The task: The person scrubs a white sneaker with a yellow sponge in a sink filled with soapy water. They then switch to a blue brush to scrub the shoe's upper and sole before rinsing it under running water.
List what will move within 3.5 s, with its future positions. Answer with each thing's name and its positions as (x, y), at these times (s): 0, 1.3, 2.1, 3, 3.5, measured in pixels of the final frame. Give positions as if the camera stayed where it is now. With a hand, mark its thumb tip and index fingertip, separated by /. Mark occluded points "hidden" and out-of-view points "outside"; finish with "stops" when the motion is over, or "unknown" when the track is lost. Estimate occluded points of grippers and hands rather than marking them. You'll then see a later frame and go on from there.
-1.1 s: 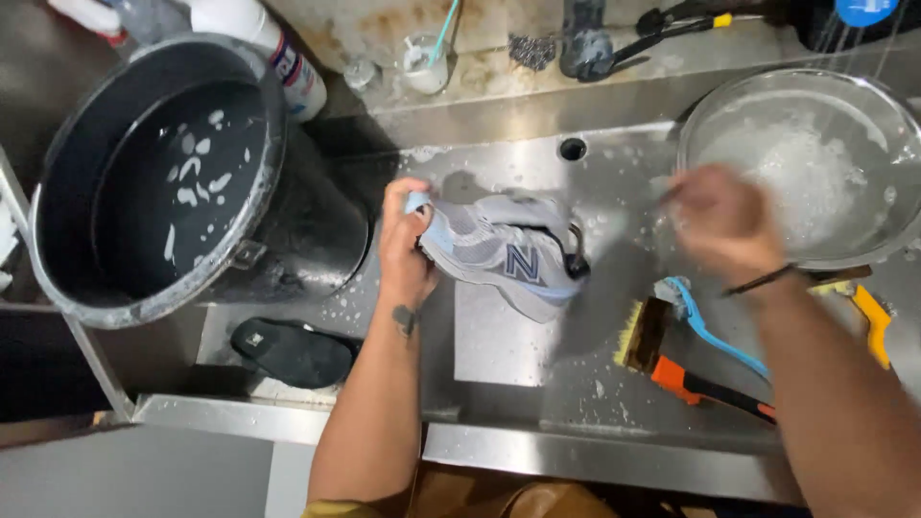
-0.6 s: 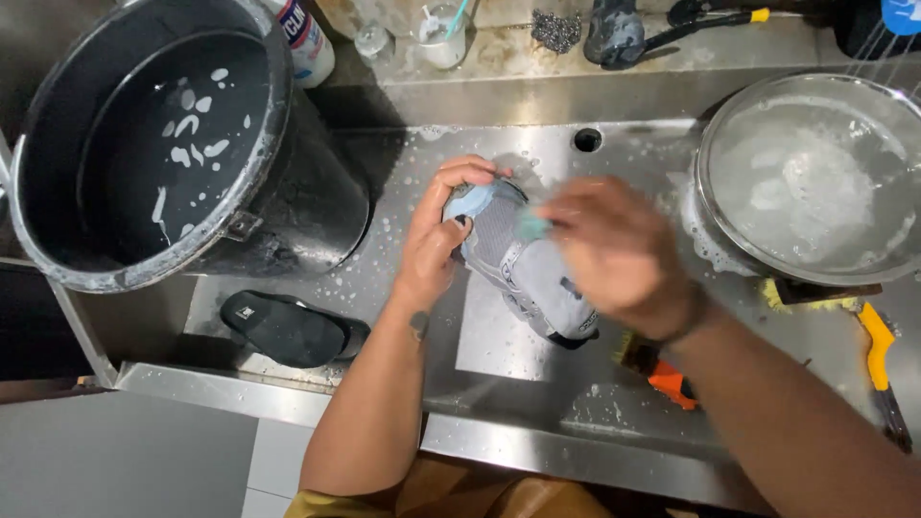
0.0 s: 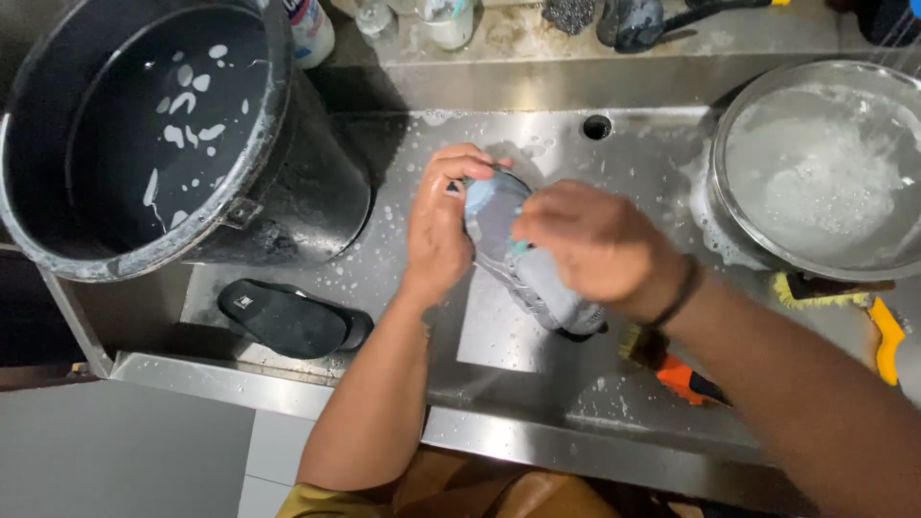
grey-white New Balance sneaker: (530, 259) (506, 262) (484, 250) (536, 242) (536, 252)
small teal scouring sponge: (518, 249) (674, 168) (548, 251) (535, 27) (535, 27)
blue-handled scrub brush: (722, 335) (722, 335) hidden (681, 329) (505, 199)
left hand: (450, 182)/(491, 173) (451, 160)/(471, 154) (415, 162)/(432, 156) (473, 187)/(466, 170) (446, 179)/(437, 169)
right hand: (528, 214)/(510, 227) (686, 175)/(670, 164) (574, 240)/(559, 233) (668, 331)/(653, 310) (577, 264)/(575, 272)

